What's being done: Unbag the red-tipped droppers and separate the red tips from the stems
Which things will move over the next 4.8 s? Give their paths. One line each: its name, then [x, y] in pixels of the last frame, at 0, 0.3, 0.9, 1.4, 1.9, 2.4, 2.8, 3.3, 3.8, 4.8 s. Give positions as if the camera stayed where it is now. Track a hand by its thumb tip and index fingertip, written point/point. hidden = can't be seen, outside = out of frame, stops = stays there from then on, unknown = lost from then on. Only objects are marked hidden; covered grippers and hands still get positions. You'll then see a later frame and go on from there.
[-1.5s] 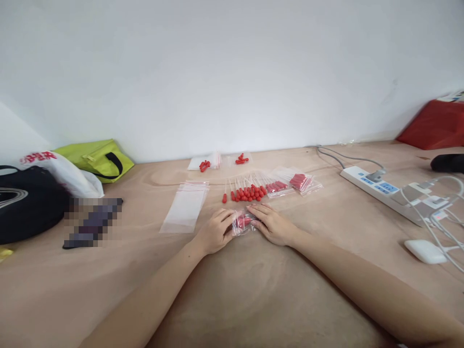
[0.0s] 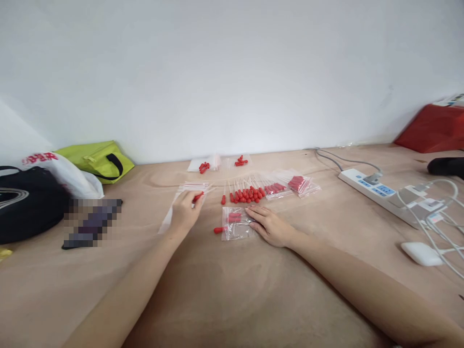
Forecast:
clear zip bag: [240, 223] [241, 224] [242, 222] [243, 224] [242, 225] [240, 226] [240, 225] [241, 226] [242, 225] [182, 214]
red-tipped dropper: [201, 194] [219, 198] hidden hidden hidden hidden hidden hidden hidden hidden
bunch of red-tipped droppers: [238, 218] [238, 218] [238, 218] [237, 219] [227, 224] [216, 228] [195, 217] [214, 201] stops
left hand: [201, 196]/[202, 194] [224, 200]/[223, 197] [221, 233]/[224, 228] [238, 225]/[243, 213] [231, 227]/[231, 223] [220, 231]/[220, 221] [197, 225]/[190, 231] [218, 194]/[215, 194] [215, 195]/[212, 199] [182, 198]/[185, 195]
right hand: [251, 225]/[244, 211] [251, 225]/[245, 211] [254, 224]/[247, 209] [253, 226]/[244, 212] [252, 227]/[244, 212] [253, 228]/[244, 213] [253, 228]/[245, 214] [253, 227]/[245, 215] [253, 227]/[244, 214] [290, 185]/[291, 178]

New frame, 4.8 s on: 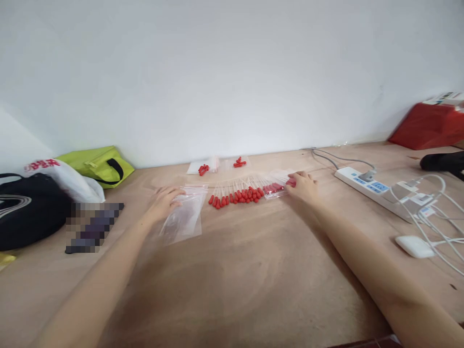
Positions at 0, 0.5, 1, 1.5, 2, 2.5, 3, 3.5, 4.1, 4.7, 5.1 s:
clear zip bag: [290, 181] [293, 178] [250, 190] [246, 262] [247, 258] [248, 255] [245, 258] [244, 258] [245, 258] [246, 256] [254, 261]
left hand: [183, 200]/[186, 197] [211, 224]/[205, 209] [202, 214]/[201, 201] [241, 227]/[243, 226] [241, 227]/[237, 231] [240, 220]/[238, 228] [242, 225]/[238, 228] [242, 222]/[238, 227] [243, 222]/[238, 229] [240, 217]/[240, 221] [235, 250]/[239, 236]
right hand: [288, 185]/[289, 178] [303, 181]/[314, 172] [274, 178]/[281, 168] [241, 230]/[239, 213] [243, 225]/[243, 224] [244, 222]/[244, 223] [241, 227]/[241, 226] [241, 224]/[242, 225] [243, 222]/[243, 229] [243, 225]/[242, 229] [242, 226]/[240, 229]

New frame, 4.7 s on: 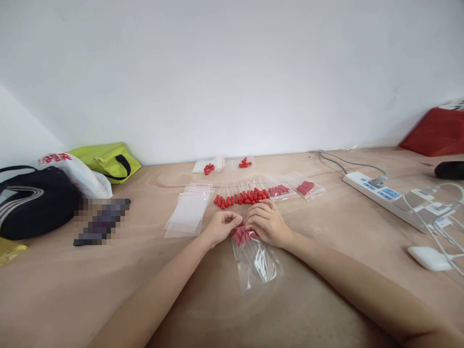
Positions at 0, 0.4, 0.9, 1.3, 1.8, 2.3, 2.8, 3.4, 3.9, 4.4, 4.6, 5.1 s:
clear zip bag: [255, 257] [261, 263] [245, 227] [248, 232] [249, 227] [249, 228] [246, 228] stops
bunch of red-tipped droppers: hidden hidden [235, 228] [245, 237] [245, 232] [239, 230] [219, 233] [212, 232] [219, 195] [225, 195] hidden hidden
left hand: [245, 217]/[244, 221] [239, 251]/[244, 236] [224, 218]/[222, 225] [230, 233]/[235, 229] [233, 229]/[240, 223] [235, 237]/[238, 233] [223, 235]/[224, 227] [205, 241]/[208, 240] [231, 190]/[224, 196] [241, 189]/[234, 191] [234, 196]/[230, 198] [231, 225]/[233, 224]
right hand: [248, 225]/[247, 229] [247, 226]/[244, 229] [254, 242]/[251, 224] [267, 236]/[259, 222] [263, 227]/[264, 224] [261, 228]/[261, 223] stops

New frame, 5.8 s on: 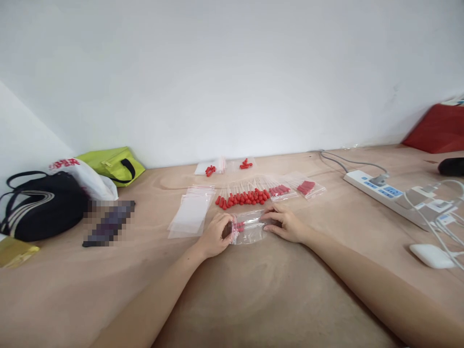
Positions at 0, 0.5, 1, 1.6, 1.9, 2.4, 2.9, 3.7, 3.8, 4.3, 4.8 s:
clear zip bag: [248, 228] [246, 227] [246, 224] [246, 223] [246, 223] [246, 237] [244, 245] [194, 212] [184, 221] [179, 227] [179, 227]
pair of red-tipped droppers: [240, 226] [228, 221] [185, 192] [224, 199] [223, 199] hidden hidden hidden hidden hidden hidden
left hand: [236, 231]/[236, 226] [227, 225]/[230, 221] [181, 197]/[179, 192] [220, 202]/[227, 200] [219, 202]/[223, 198] [234, 227]/[228, 217] [233, 232]/[230, 225] [196, 201]/[192, 206] [188, 206]/[182, 211] [228, 230]/[227, 210] [234, 234]/[232, 217]
right hand: [266, 229]/[260, 221] [265, 230]/[259, 220] [265, 230]/[260, 222] [265, 230]/[261, 222] [265, 230]/[261, 222] [267, 231]/[257, 233] [266, 233]/[256, 234] [279, 204]/[276, 201] [282, 200]/[279, 193] [277, 200]/[275, 190] [287, 187]/[286, 188]

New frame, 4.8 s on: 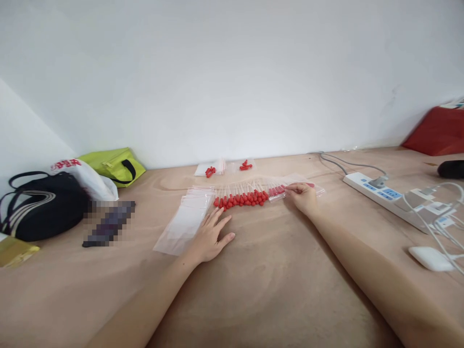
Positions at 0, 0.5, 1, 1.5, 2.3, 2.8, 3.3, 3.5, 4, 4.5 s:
clear zip bag: [278, 189] [277, 193] [259, 229] [254, 229] [257, 236] [256, 237] [256, 242] [255, 242] [253, 242] [248, 235]
left hand: [233, 235]/[231, 219] [235, 232]/[236, 230] [245, 227]/[237, 216] [243, 227]/[239, 228] [243, 227]/[242, 229] [240, 224]/[232, 228] [241, 224]/[233, 228] [241, 222]/[236, 228] [239, 220]/[233, 228] [230, 230]/[236, 225]
right hand: [286, 189]/[286, 190] [295, 187]/[293, 185] [245, 248]/[239, 248] [243, 235]/[237, 226] [238, 220]/[233, 223] [240, 220]/[238, 222] [239, 220]/[239, 224] [240, 220]/[239, 223] [239, 221]/[235, 225] [257, 256]/[249, 223]

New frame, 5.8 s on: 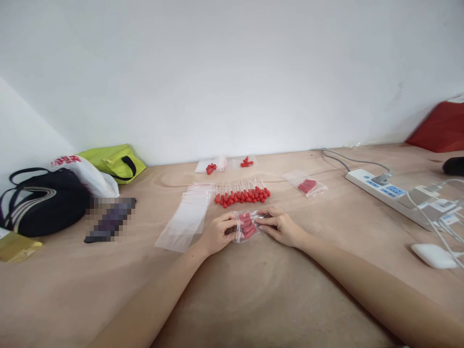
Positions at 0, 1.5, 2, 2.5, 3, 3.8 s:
bunch of red-tipped droppers: [248, 228] [239, 225] [226, 224] [217, 227] [214, 230] [222, 195]
left hand: [242, 234]/[244, 226] [237, 233]/[236, 228] [222, 227]/[222, 224] [218, 230]/[216, 227] [211, 234]/[208, 237] [232, 185]/[228, 189]

